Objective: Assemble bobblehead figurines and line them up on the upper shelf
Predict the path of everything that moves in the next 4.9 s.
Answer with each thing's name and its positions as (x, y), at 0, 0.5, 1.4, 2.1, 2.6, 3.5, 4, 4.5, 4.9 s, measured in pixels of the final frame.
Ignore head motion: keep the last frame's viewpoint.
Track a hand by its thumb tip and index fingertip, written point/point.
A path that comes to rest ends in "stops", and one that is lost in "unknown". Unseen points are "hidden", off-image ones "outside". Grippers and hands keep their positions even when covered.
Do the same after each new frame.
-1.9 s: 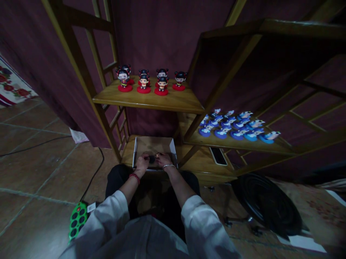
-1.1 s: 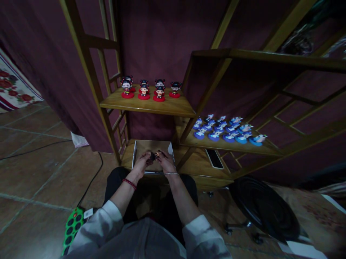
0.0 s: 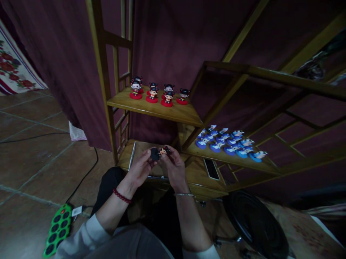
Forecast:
left hand: (151, 151)/(155, 149) (153, 152)/(158, 148) (155, 153)/(159, 149) (156, 154)/(160, 151) (157, 154)/(160, 152) (158, 154)/(161, 155) (157, 154)/(160, 155) (158, 154)/(161, 155) (158, 156)/(159, 151)

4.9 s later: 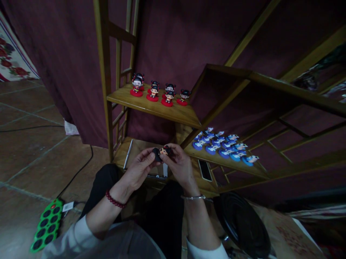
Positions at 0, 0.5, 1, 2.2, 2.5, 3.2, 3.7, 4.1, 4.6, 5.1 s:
bobblehead figurine with black base: (162, 153) (162, 153) (163, 155) (161, 158) stops
left hand: (155, 155)/(157, 150) (155, 153)/(158, 151) (156, 152)/(162, 156) (156, 160)/(156, 156) (156, 161)/(157, 158) (154, 161)/(156, 159) (154, 162)/(154, 158) (156, 162)/(157, 159) stops
right hand: (161, 155)/(164, 149) (161, 155)/(162, 149) (162, 156)/(162, 150) (159, 159)/(159, 155) (158, 161)/(158, 157) (159, 163)/(158, 155) (158, 162)/(156, 153) (159, 163)/(159, 153) (159, 162)/(158, 153) (161, 163)/(160, 151)

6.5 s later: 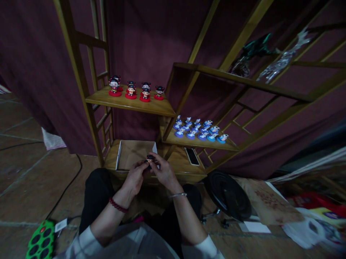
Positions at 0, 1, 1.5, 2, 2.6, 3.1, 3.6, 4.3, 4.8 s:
bobblehead figurine with black base: (150, 160) (150, 162) (146, 162) (145, 163) (138, 160) (132, 158) (127, 155) (134, 153) (134, 153)
left hand: (150, 163)/(150, 161) (151, 164)/(150, 163) (147, 164)/(146, 163) (145, 166)/(145, 164) (139, 163)/(139, 160) (133, 160)/(133, 158) (129, 157)/(129, 155) (134, 155)/(134, 153) (132, 156)/(134, 152)
right hand: (151, 163)/(148, 154) (151, 164)/(149, 155) (147, 164)/(145, 155) (146, 166)/(144, 156) (140, 162)/(137, 153) (133, 159)/(131, 151) (129, 157)/(126, 149) (135, 155)/(133, 147) (136, 154)/(134, 145)

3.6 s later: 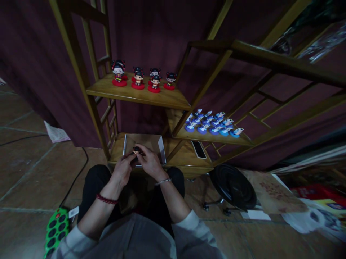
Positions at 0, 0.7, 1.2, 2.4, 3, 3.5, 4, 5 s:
bobblehead figurine with black base: (136, 152) (142, 149) (143, 150) (144, 148) (144, 143) (147, 137) (150, 131) (159, 120)
left hand: (138, 154)/(138, 152) (143, 152)/(142, 150) (141, 153)/(143, 149) (140, 151)/(140, 151) (141, 146)/(141, 140) (143, 142)/(143, 135) (147, 136)/(146, 128) (155, 126)/(152, 119)
right hand: (138, 154)/(134, 145) (143, 151)/(141, 142) (145, 151)/(143, 141) (143, 149)/(140, 141) (143, 149)/(142, 132) (146, 146)/(146, 126) (150, 140)/(150, 121) (157, 131)/(158, 110)

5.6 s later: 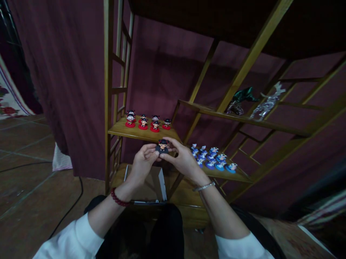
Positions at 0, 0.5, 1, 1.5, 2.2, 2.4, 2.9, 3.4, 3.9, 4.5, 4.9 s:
bobblehead figurine with black base: (163, 147) (167, 131) (167, 128) (167, 129) (167, 128) (167, 128) (167, 129) (167, 129) (166, 126) stops
left hand: (160, 152)/(157, 147) (159, 146)/(162, 142) (161, 148)/(164, 142) (169, 147)/(167, 136) (172, 144)/(168, 137) (173, 146)/(168, 136) (172, 147)/(167, 137) (171, 146)/(166, 137) (161, 147)/(161, 135) (158, 148)/(156, 134) (156, 146)/(154, 134)
right hand: (161, 155)/(162, 139) (166, 138)/(168, 124) (165, 134)/(169, 119) (166, 133)/(169, 118) (168, 134)/(169, 119) (168, 133)/(169, 120) (169, 133)/(170, 121) (169, 133)/(170, 120) (165, 138)/(160, 131) (163, 137)/(158, 133) (163, 136)/(158, 133)

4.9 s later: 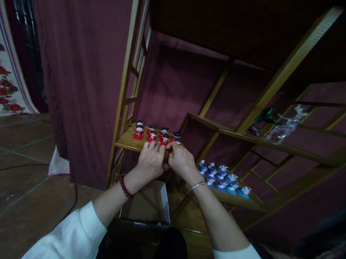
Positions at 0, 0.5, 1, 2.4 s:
left hand: (166, 164)/(165, 150) (167, 162)/(165, 151) (157, 157)/(154, 147) (155, 158)/(152, 146)
right hand: (174, 154)/(168, 149) (174, 154)/(168, 148) (165, 151)/(158, 146) (160, 148)/(155, 145)

